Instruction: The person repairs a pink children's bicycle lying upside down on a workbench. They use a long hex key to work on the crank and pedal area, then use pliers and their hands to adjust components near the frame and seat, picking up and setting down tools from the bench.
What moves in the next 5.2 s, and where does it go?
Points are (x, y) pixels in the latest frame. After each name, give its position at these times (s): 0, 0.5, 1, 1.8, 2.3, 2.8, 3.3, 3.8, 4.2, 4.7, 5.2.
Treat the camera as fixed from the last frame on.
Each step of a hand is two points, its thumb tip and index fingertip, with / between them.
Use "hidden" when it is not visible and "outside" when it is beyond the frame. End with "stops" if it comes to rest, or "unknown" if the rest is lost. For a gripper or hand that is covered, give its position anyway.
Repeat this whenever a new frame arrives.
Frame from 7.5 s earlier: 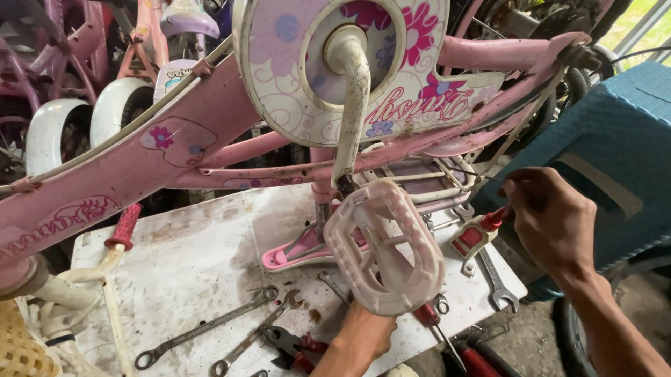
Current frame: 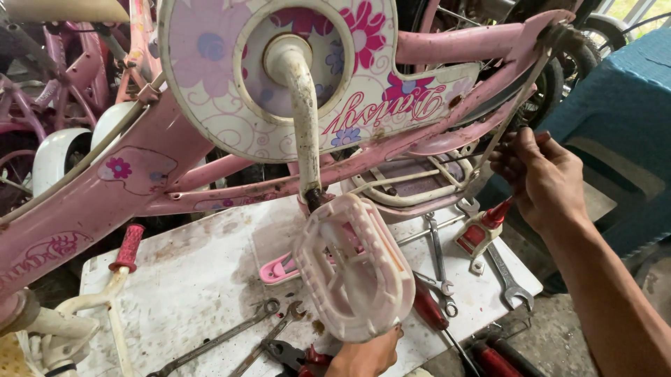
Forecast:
long thin screwdriver with red handle: (501, 153) (511, 150) (515, 147) (521, 153) (510, 153) (503, 149) (508, 157) (491, 139) (496, 142) (506, 140) (505, 147)
right hand: (529, 129)/(513, 137) (542, 130)/(524, 136) (518, 133)/(517, 142) (545, 126)/(527, 137) (536, 128)/(519, 137) (521, 128)/(513, 138) (530, 145)/(520, 148) (507, 123)/(510, 130) (509, 119)/(513, 133) (528, 116)/(521, 133) (521, 133)/(518, 145)

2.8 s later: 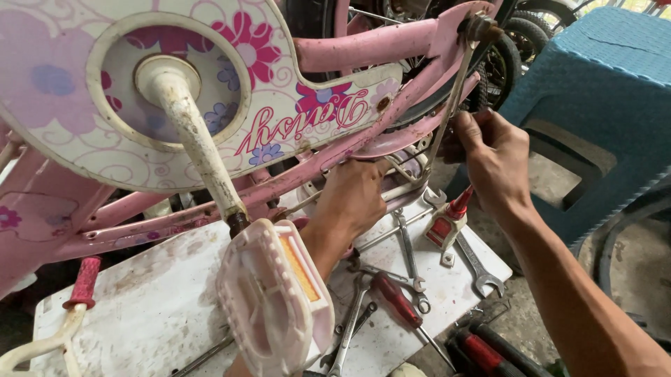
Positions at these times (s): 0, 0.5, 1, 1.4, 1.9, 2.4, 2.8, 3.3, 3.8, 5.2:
long thin screwdriver with red handle: (447, 139) (451, 147) (433, 131) (439, 132) (447, 130) (447, 137) (447, 140) (451, 139) (448, 140) (457, 150)
right hand: (459, 118)/(455, 128) (468, 134)/(461, 138) (445, 114)/(450, 120) (448, 109)/(454, 122) (464, 106)/(461, 122) (459, 123)/(460, 134) (465, 124)/(459, 133) (472, 121)/(464, 132) (470, 123)/(462, 131) (467, 146)/(463, 142)

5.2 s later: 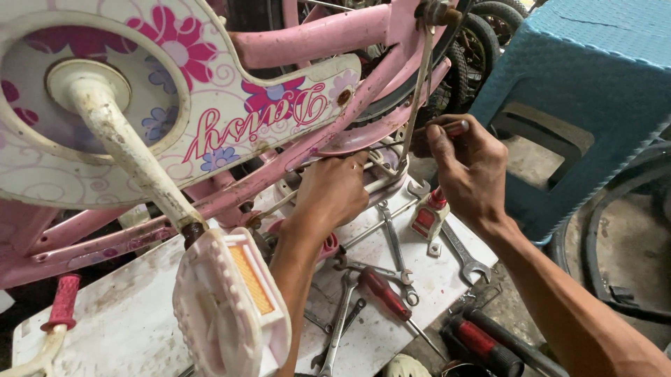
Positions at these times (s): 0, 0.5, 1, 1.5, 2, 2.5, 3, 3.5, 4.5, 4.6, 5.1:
long thin screwdriver with red handle: (424, 136) (454, 123) (413, 142) (420, 136) (432, 120) (389, 225) (366, 211) (374, 206) (382, 206) stops
left hand: (354, 180)/(361, 164) (357, 177)/(362, 158) (343, 183)/(345, 168) (337, 197)/(338, 186) (330, 200)/(346, 181) (324, 203)/(357, 172) (323, 204)/(350, 179) (326, 201)/(345, 183) (332, 199)/(337, 192) stops
right hand: (432, 131)/(430, 128) (481, 102)/(471, 108) (423, 138)/(421, 132) (430, 120)/(429, 123) (459, 101)/(453, 114) (410, 241)/(415, 229) (377, 231)/(370, 218) (384, 227)/(378, 213) (394, 234)/(388, 218) (397, 234)/(390, 217) (400, 233)/(394, 218)

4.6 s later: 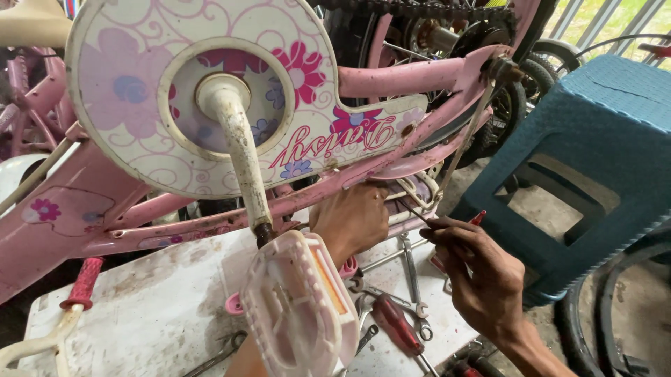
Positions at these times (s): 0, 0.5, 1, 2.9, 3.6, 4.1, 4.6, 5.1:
long thin screwdriver with red handle: (430, 223) (434, 221) (438, 221) (492, 279) (498, 283) outside (598, 376) (584, 351)
left hand: (378, 211)/(381, 207) (380, 208)/(379, 205) (368, 208)/(370, 192) unknown
right hand: (442, 250)/(438, 233) (444, 251)/(442, 235) (450, 250)/(446, 234) (500, 295)/(500, 285) (501, 305)/(507, 292) outside outside outside

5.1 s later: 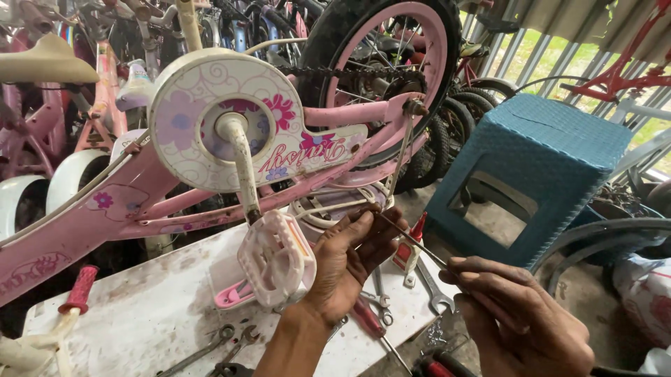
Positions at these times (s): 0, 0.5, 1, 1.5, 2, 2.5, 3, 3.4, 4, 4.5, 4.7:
long thin screwdriver with red handle: (446, 266) (448, 269) (446, 265) (444, 264) (450, 272) (446, 275) (451, 274) (443, 285) (425, 248) (408, 215) (402, 210)
left hand: (368, 216)/(381, 209) (357, 216)/(374, 211) (358, 218)/(374, 215) (356, 217)/(371, 216) (360, 220)/(371, 217) (355, 221)/(366, 217) (357, 225)/(369, 221) (369, 230)/(381, 228) (365, 185)/(379, 182) (358, 168)/(367, 157) (356, 167)/(363, 156)
right hand: (460, 294)/(469, 276) (461, 293)/(469, 271) (462, 289)/(474, 266) (462, 297)/(466, 271) (464, 285)/(463, 266) (464, 277)/(456, 258) (470, 273)/(464, 277) (477, 316)/(470, 288) (430, 270)/(439, 248) (410, 232)/(414, 209) (406, 229)/(412, 208)

